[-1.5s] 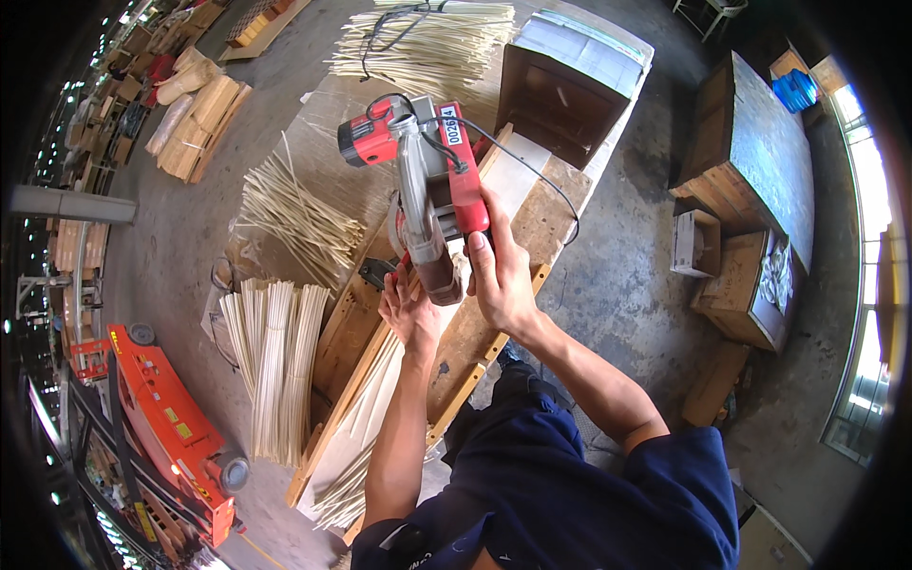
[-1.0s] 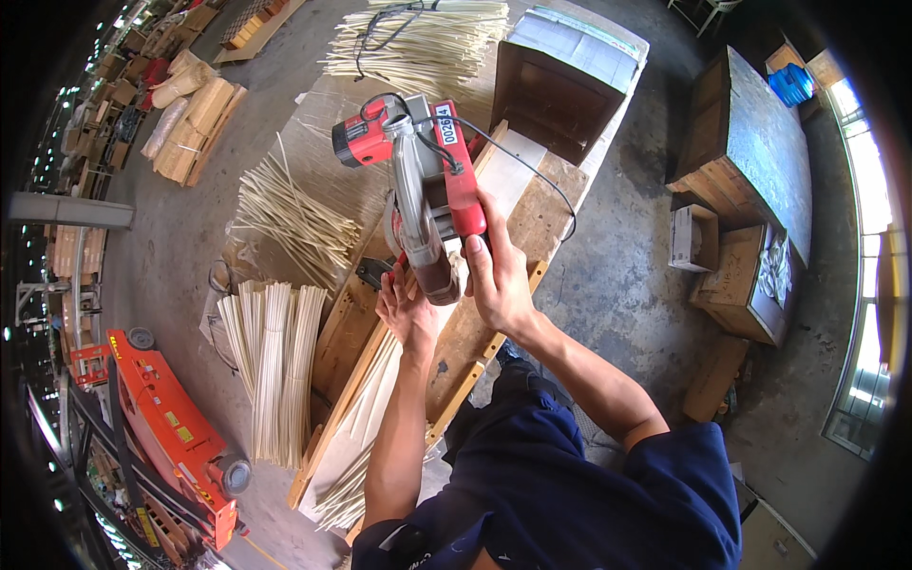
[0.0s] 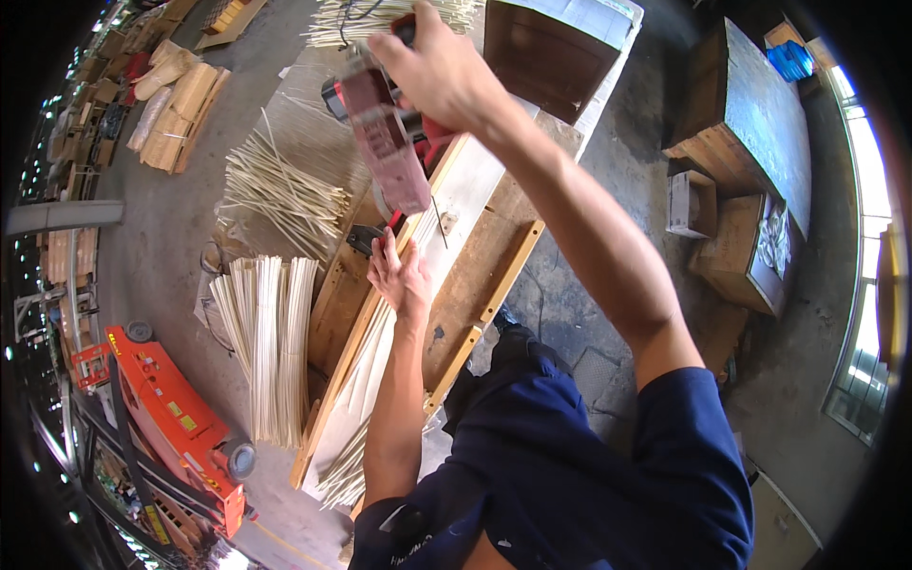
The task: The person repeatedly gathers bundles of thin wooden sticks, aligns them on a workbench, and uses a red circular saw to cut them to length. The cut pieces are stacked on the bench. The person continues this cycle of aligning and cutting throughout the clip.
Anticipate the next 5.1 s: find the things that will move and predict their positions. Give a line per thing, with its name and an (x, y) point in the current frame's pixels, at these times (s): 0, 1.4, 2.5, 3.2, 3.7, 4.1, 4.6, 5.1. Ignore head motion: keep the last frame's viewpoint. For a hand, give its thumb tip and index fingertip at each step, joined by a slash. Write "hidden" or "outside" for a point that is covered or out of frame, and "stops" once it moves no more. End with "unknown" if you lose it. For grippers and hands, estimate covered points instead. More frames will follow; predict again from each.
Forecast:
red circular miter saw: (385, 121) (384, 128) (404, 115) (419, 110) (431, 104) (421, 97) stops
bundle of thin wooden sticks: (380, 321) (381, 311) (276, 309) (300, 330) (289, 355) stops
left hand: (417, 255)/(411, 237) (388, 333)/(372, 321) (266, 291)/(272, 303) (306, 265)/(293, 263) (317, 309)/(313, 305) (389, 460)/(370, 444) (388, 432)/(373, 423) (399, 446)/(385, 439)
right hand: (374, 49)/(410, 26) (374, 41)/(408, 13) (388, 48)/(407, 8) (412, 42)/(424, 6) (417, 35)/(427, 3) (417, 21)/outside (410, 17)/outside (408, 16)/outside

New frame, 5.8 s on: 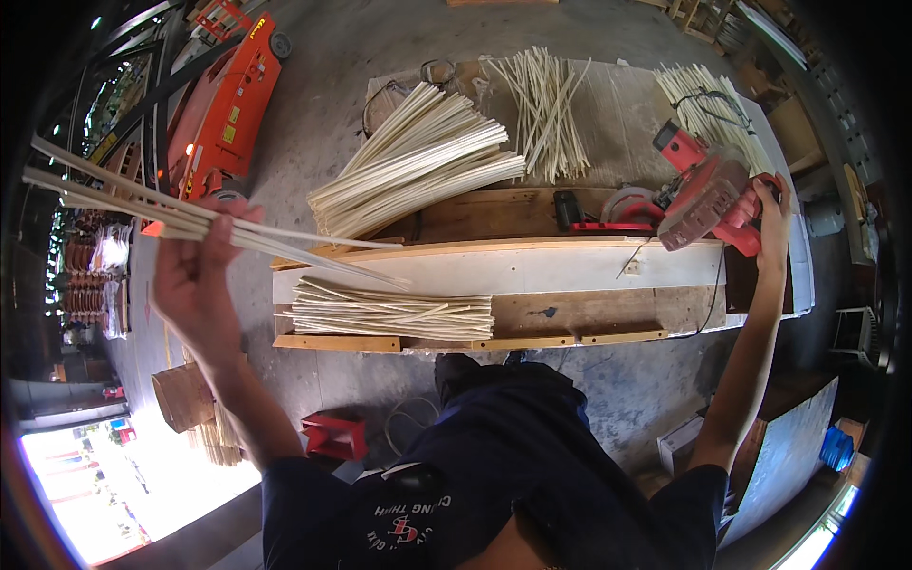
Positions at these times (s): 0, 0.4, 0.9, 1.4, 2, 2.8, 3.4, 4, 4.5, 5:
small bunch of thin wooden sticks: (207, 218) (331, 244) (482, 265) (525, 268) (497, 278) stops
single thin wooden stick: hidden hidden hidden hidden hidden hidden hidden (469, 327) (458, 339) (479, 350)
left hand: (225, 220)/(222, 200) (371, 249)/(375, 243) (489, 269)/(487, 266) (484, 275)/(486, 269) (402, 313)/(404, 303) (454, 333)/(461, 323) (476, 336)/(473, 330) (458, 335)/(463, 330) (476, 325)/(474, 323) (486, 339)/(491, 343)
right hand: (759, 174)/(772, 166) (757, 168)/(767, 160) (667, 294)/(672, 278) (576, 323)/(575, 319) (573, 317)/(573, 313) (473, 338)/(473, 332) (502, 332)/(497, 320) (512, 316)/(520, 308) (516, 307)/(534, 306) (552, 315)/(551, 309)

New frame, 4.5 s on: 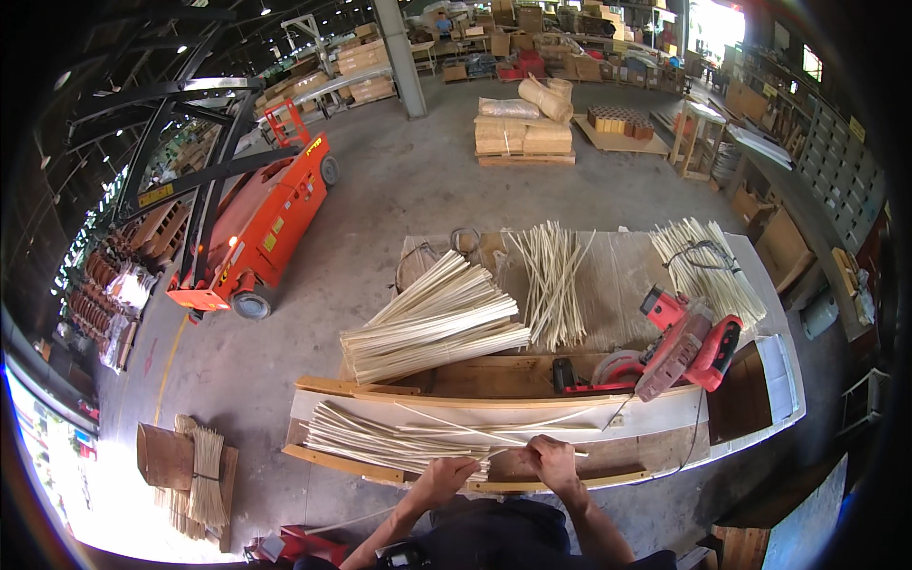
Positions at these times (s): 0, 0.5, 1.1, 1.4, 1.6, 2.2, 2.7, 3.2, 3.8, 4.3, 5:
small bunch of thin wooden sticks: (499, 429) (499, 429) (499, 429) (499, 429) (499, 429) (512, 426) (531, 428) (531, 429) (517, 436) (532, 427) (538, 422)
single thin wooden stick: (463, 467) (468, 480) (469, 473) (465, 457) (498, 440) (545, 456) stops
left hand: (477, 466)/(475, 466) (484, 478)/(488, 483) (493, 475)/(492, 478) (467, 464)/(469, 458) (480, 449)/(483, 444) (490, 420)/(492, 415) (539, 413)/(540, 410) (535, 411)/(535, 407) (506, 434)/(508, 430) (535, 428)/(535, 425) (536, 419)/(534, 418)
right hand: (512, 455)/(529, 455) (542, 461)/(542, 457) (539, 469)/(538, 469) (563, 457)/(567, 456) (580, 443)/(580, 442) (539, 433)/(547, 419) (581, 425)/(604, 407) (584, 420)/(607, 402) (587, 414)/(604, 402) stops

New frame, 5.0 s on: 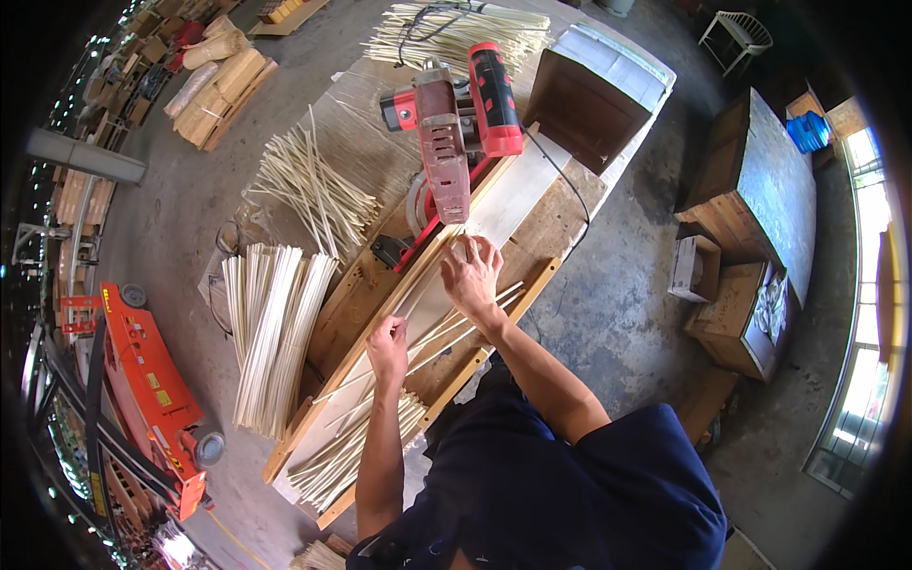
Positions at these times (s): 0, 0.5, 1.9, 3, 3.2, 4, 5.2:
single thin wooden stick: (435, 352) (435, 352) (435, 352) (435, 352) (435, 352) (438, 357) (410, 337)
left hand: (405, 318)/(403, 317) (403, 317)/(400, 314) (408, 344)/(402, 346) (413, 317)/(409, 319) (413, 314)/(409, 316) (431, 363)/(424, 358) (415, 340)/(409, 343)

